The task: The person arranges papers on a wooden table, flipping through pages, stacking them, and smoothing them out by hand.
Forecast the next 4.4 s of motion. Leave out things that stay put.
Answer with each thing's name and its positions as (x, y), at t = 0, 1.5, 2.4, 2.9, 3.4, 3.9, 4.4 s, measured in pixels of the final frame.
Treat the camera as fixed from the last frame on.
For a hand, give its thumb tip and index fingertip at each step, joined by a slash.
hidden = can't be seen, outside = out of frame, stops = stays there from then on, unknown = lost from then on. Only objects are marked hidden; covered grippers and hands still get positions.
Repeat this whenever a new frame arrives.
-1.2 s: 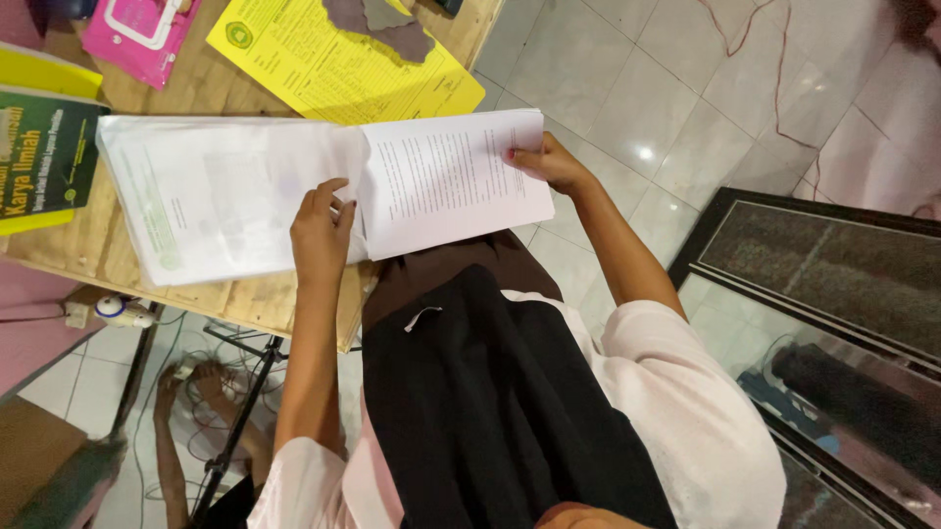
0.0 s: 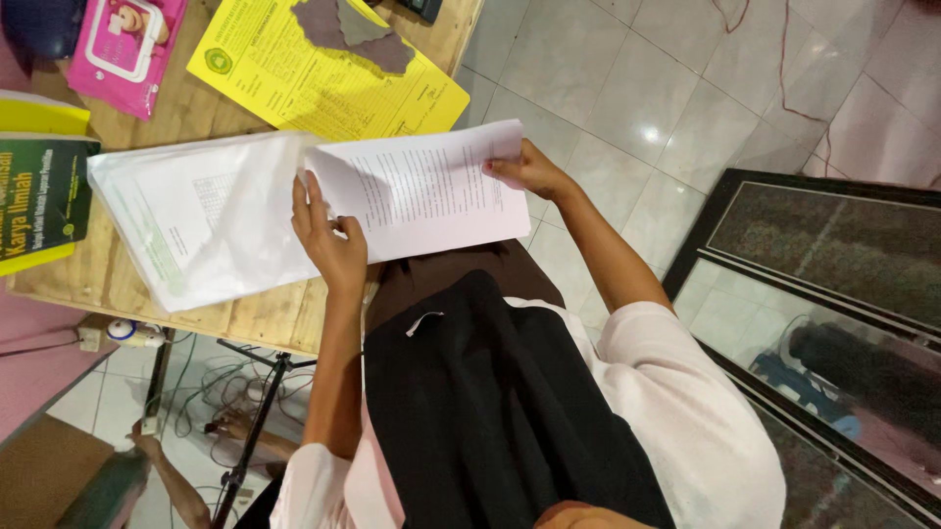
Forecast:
white printed sheet: (419, 190) (228, 208) (203, 226) stops
gray-purple cloth: (353, 32) (353, 32) (353, 32) (366, 51) (295, 11) (292, 29) (363, 23)
left hand: (340, 220)/(311, 170) (377, 233)/(367, 178) (265, 261)/(230, 259) (399, 186)/(375, 143) (407, 197)/(391, 153) (405, 181)/(360, 139) (416, 185)/(370, 145)
right hand: (487, 167)/(480, 158) (369, 175)/(364, 182) (338, 153)/(347, 150) (390, 70)/(389, 47) (346, 69)/(316, 37) (381, 69)/(329, 45) (427, 58)/(398, 50)

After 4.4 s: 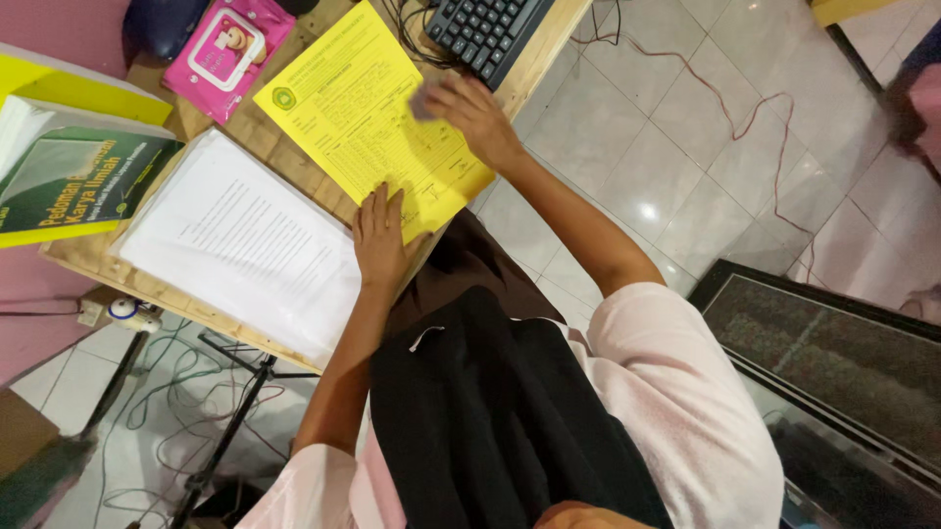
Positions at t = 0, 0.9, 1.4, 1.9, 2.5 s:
white printed sheet: (243, 247) (225, 208) (257, 212) (280, 203) (256, 213)
clear plastic sleeve with papers: (240, 247) (225, 208) (257, 212) (278, 203) (262, 213)
yellow printed form: (373, 125) (406, 128) (471, 264) (475, 212) (390, 220)
gray-purple cloth: (429, 100) (457, 78) stops
left hand: (424, 230)/(389, 189) (329, 293)/(333, 275) (336, 237)/(347, 222) (355, 258)/(368, 208) (378, 252)/(377, 198)
right hand: (452, 124)/(429, 113) (507, 157)/(498, 152) (548, 221)/(537, 219) (553, 201)/(546, 199) (469, 219)/(460, 211)

